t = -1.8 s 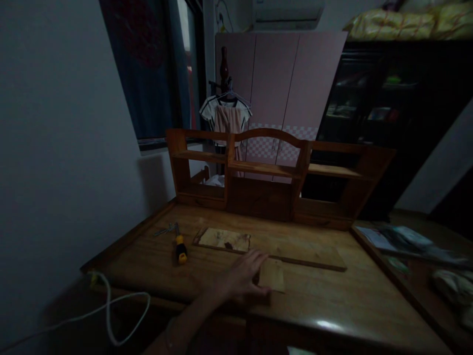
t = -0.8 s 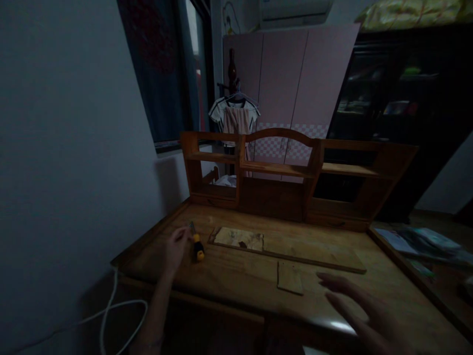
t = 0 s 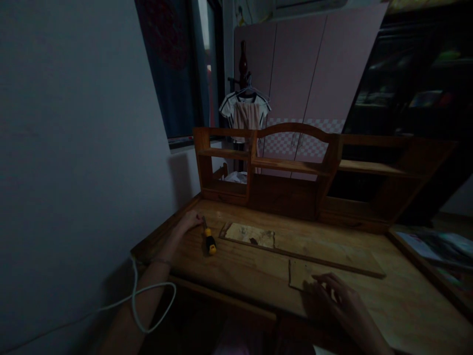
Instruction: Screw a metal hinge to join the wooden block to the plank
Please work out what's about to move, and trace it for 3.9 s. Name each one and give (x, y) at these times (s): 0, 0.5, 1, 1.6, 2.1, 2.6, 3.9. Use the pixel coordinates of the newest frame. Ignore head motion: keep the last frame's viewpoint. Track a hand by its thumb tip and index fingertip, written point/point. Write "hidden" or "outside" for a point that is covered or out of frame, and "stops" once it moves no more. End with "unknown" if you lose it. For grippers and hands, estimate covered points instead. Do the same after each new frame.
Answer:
left hand: (203, 222)/(201, 222) (203, 219)/(199, 221) (194, 235)/(193, 233) (193, 241)/(194, 239) (186, 239)/(186, 236) (192, 236)/(192, 234) (293, 228)/(294, 227)
right hand: (319, 288)/(313, 282) (324, 287)/(316, 281) (254, 256)/(252, 253) (203, 234)/(205, 227) (187, 224)/(191, 221) (191, 219)/(195, 220) (302, 227)/(298, 226)

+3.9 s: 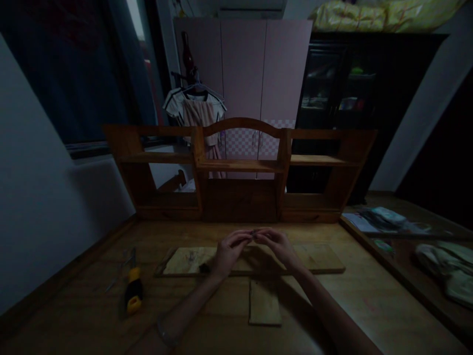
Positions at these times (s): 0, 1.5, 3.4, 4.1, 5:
small metal hinge: (253, 234) (248, 239) stops
left hand: (249, 241)/(251, 239) (247, 241)/(243, 236) stops

